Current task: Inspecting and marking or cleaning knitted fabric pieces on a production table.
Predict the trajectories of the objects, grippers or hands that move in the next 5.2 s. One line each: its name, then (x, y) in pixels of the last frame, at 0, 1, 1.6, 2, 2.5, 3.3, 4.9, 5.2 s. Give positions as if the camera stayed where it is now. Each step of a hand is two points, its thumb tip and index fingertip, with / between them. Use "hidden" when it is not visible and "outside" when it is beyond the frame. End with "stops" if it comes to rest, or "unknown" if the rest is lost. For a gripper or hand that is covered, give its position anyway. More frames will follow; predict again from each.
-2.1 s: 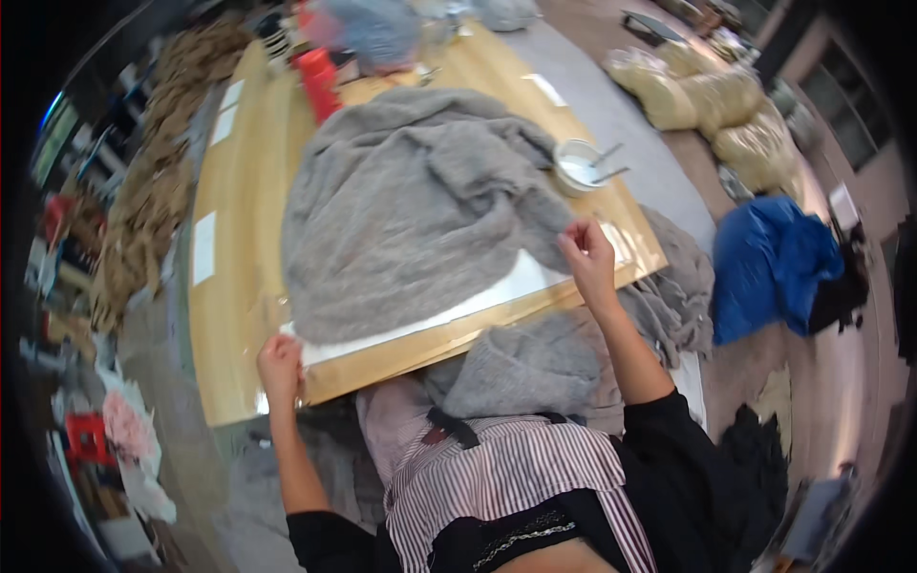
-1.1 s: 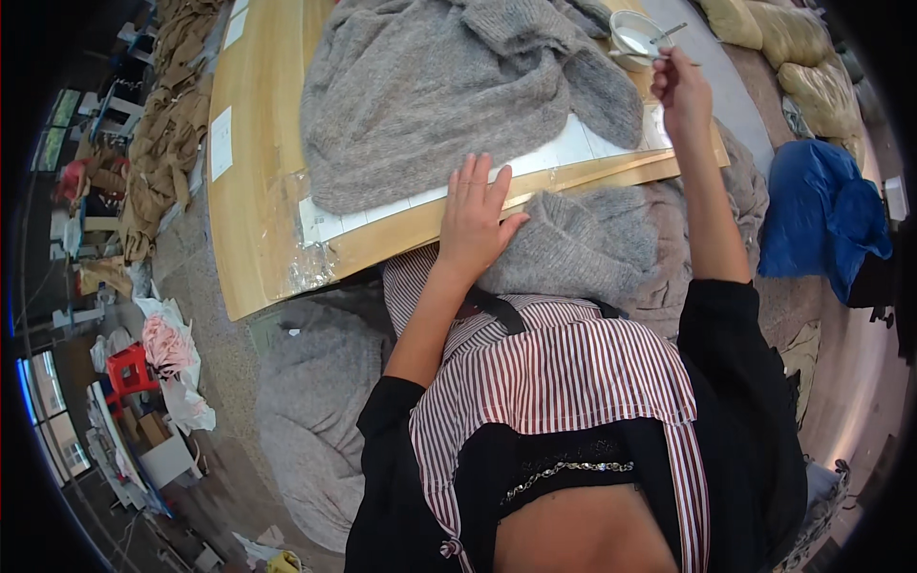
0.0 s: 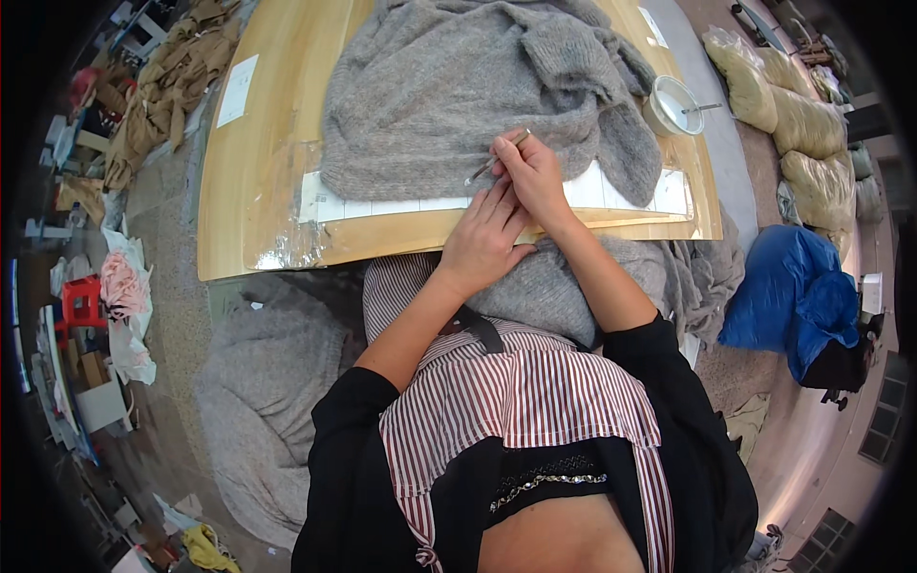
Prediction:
gray knitted sweater: (473, 100) (473, 100) (473, 100) (473, 100) (473, 100) (460, 87) (206, 468) (257, 391)
thin metal marking stick: (496, 159) (453, 143) (400, 149) (394, 150) (683, 96) (668, 108) stops
left hand: (529, 252)/(530, 205) (532, 250)/(527, 208) (530, 242)/(528, 200) (530, 238)/(529, 200) (530, 251)/(529, 208) (527, 243)/(519, 211) (438, 354)/(435, 344) (419, 353)/(423, 343)
right hand: (502, 136)/(497, 149) (450, 130)/(450, 142) (400, 129)/(398, 143) (389, 136)/(393, 144) (690, 91)/(678, 91) outside (187, 520)/(167, 567) (325, 483)/(278, 484)

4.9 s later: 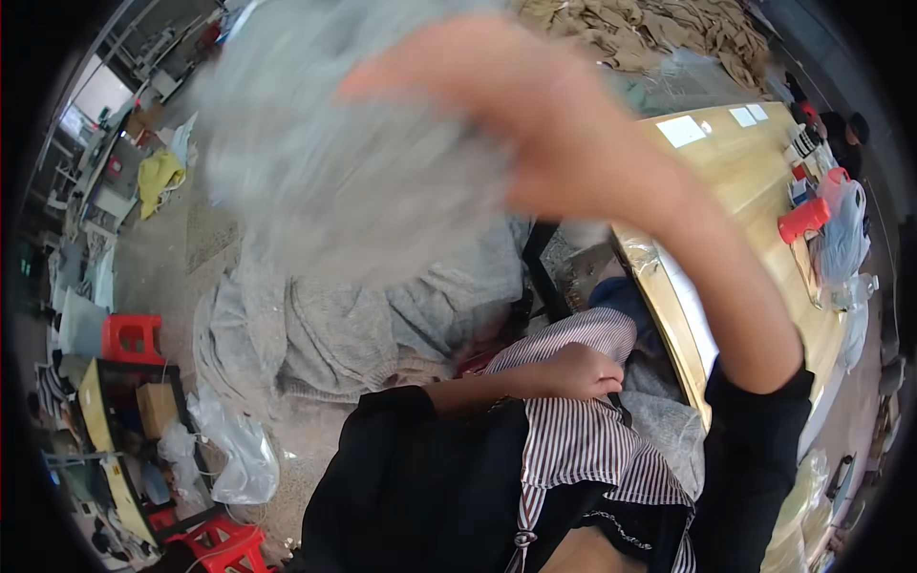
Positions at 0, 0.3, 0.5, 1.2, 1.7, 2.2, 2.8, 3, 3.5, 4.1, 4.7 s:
gray knitted sweater: (358, 172) (516, 238) stops
gray knitted sweater: (666, 437) (666, 437) (666, 437) (660, 499) (630, 473) (664, 528) (790, 516) (713, 420) (691, 435) (713, 378) (659, 377)
left hand: (617, 390)/(615, 384) (597, 375)/(600, 374) (603, 366)/(606, 363) (657, 432)/(655, 409) (629, 429)/(642, 425) (655, 475)/(668, 471) (700, 213)/(747, 266) (595, 266)/(607, 258) (687, 335)/(681, 339) (690, 213)/(683, 216) (659, 252)/(655, 244)
right hand: (467, 166)/(384, 98) (555, 350)/(553, 303) (655, 424)/(672, 407) outside (646, 447)/(668, 441) (685, 548)/(696, 552) unknown

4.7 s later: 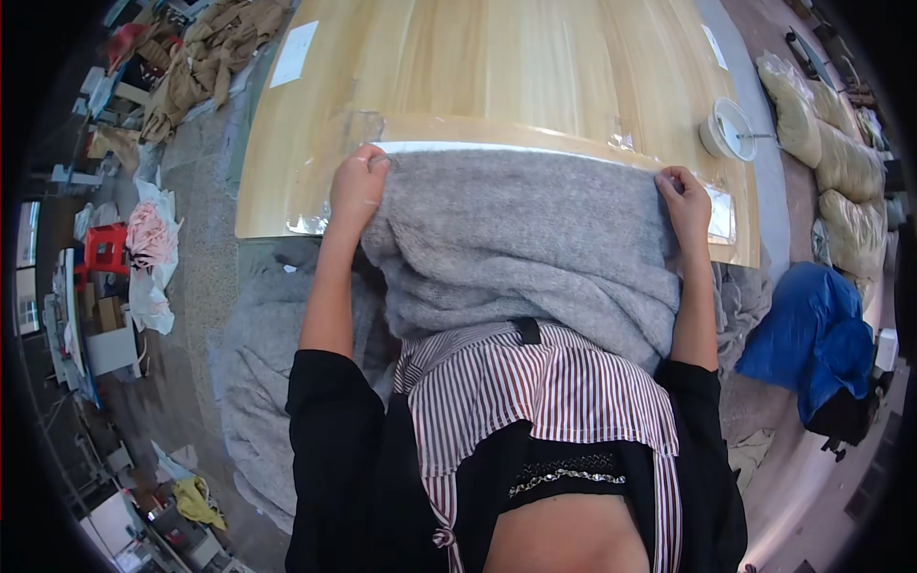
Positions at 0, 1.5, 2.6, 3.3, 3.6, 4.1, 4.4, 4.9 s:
thin metal marking stick: (721, 130) (627, 154) (518, 136) (456, 143) (455, 145) (772, 153) (745, 148) (737, 144)
left hand: (387, 165)/(380, 161) (552, 241)/(551, 204) (553, 238)/(553, 205) (554, 237)/(551, 206) (552, 238)/(552, 206) (368, 272)/(354, 252) (384, 266)/(385, 253) (378, 280)/(375, 264)
right hand: (661, 182)/(665, 179) (653, 140)/(635, 148) (521, 121)/(515, 132) (456, 125)/(459, 137) (454, 131)/(459, 141) (786, 154)/(777, 151) (761, 146)/(788, 148) (730, 155)/(755, 151)

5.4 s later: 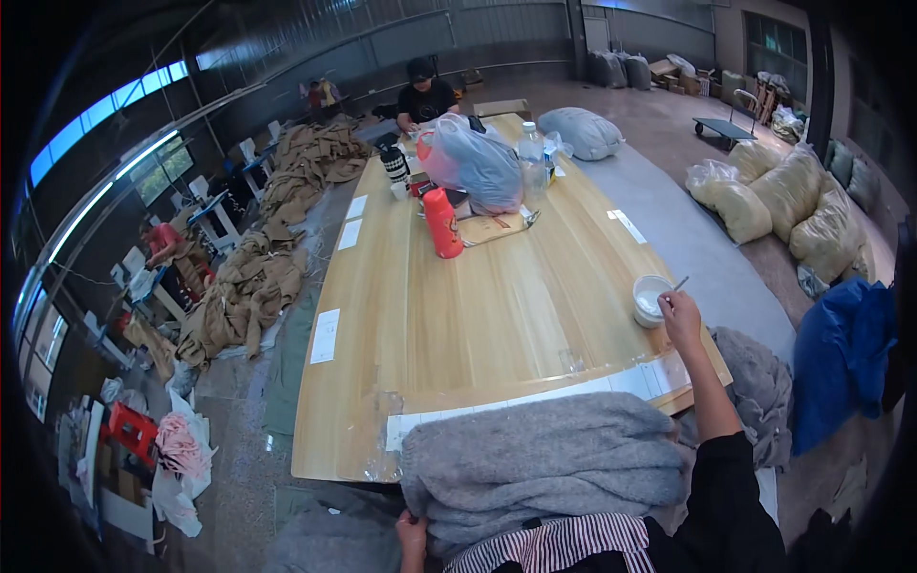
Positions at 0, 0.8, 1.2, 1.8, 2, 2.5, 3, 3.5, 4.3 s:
gray knitted sweater: (537, 466) (533, 468) (534, 470) (544, 468) (544, 468) (509, 414) (529, 392) (495, 331) (490, 342)
thin metal marking stick: (663, 302) (490, 398) (456, 413) (656, 304) (668, 296) (664, 303) (660, 310) stops
left hand: (427, 519)/(422, 508) (429, 523)/(423, 510) (432, 521)/(427, 510) (418, 515)/(416, 505) (387, 516)/(391, 509) (400, 316)/(389, 261) (382, 314)/(369, 311) (399, 382)/(376, 377) (398, 415)/(393, 409)
right hand: (662, 301)/(665, 300) (501, 377)/(493, 389) (459, 397)/(459, 407) (679, 297)/(669, 300) (673, 287)/(680, 283) (594, 386)/(601, 344) (569, 377)/(560, 363) (527, 356)/(518, 343) (558, 373)/(559, 369)

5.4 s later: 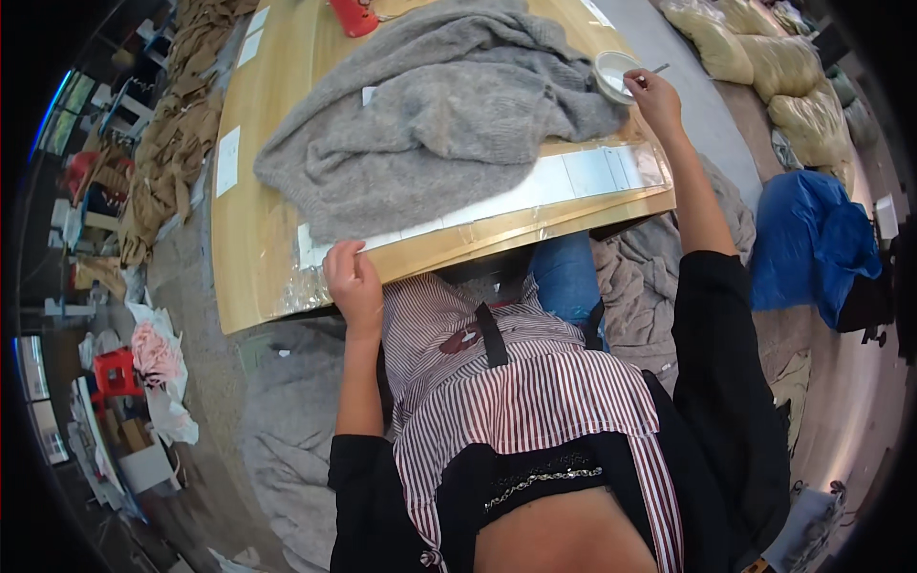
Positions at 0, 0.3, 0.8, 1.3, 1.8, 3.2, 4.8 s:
thin metal marking stick: (625, 79) (642, 76) (499, 159) (463, 169) (439, 175) (373, 190) (626, 87)
left hand: (359, 257)/(360, 246) (425, 230)/(415, 218) (520, 240)/(497, 202) (519, 236)/(495, 202) (518, 236)/(497, 203) (514, 235)/(501, 202) (490, 213)/(474, 177)
right hand: (627, 79)/(626, 78) (650, 63)/(647, 66) (512, 142)/(500, 153) (462, 155)/(460, 166) (437, 155)/(437, 168) (363, 183)/(368, 191) (626, 89)/(640, 73)

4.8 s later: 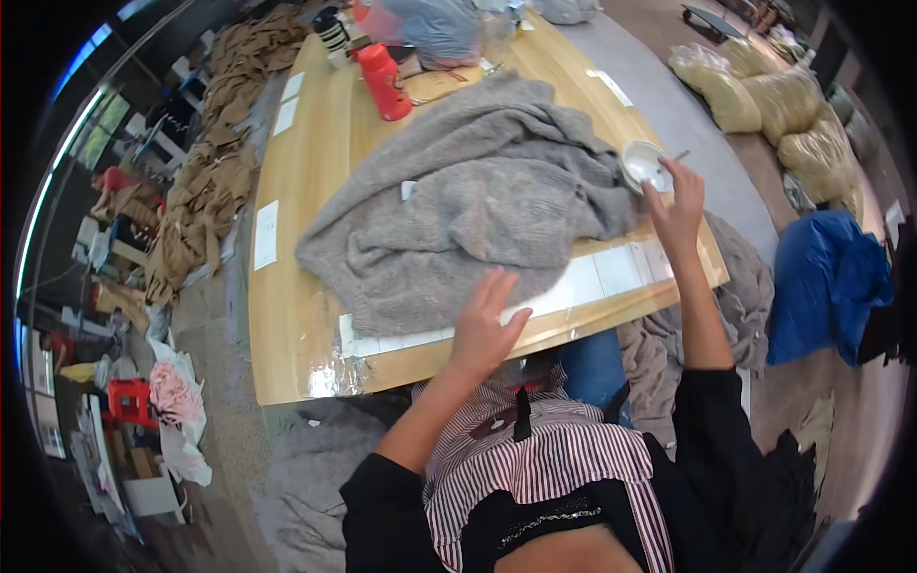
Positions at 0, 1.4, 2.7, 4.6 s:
gray knitted sweater: (466, 215) (362, 530) hidden (316, 520)
gray knitted sweater: hidden hidden (661, 399) (500, 362)
left hand: (525, 315)/(510, 280) (451, 572)/outside (568, 385)/(570, 364) (358, 343)/(357, 332)
right hand: (650, 184)/(663, 166) (493, 449)/(466, 434) (634, 433)/(641, 409) (629, 251)/(623, 246)

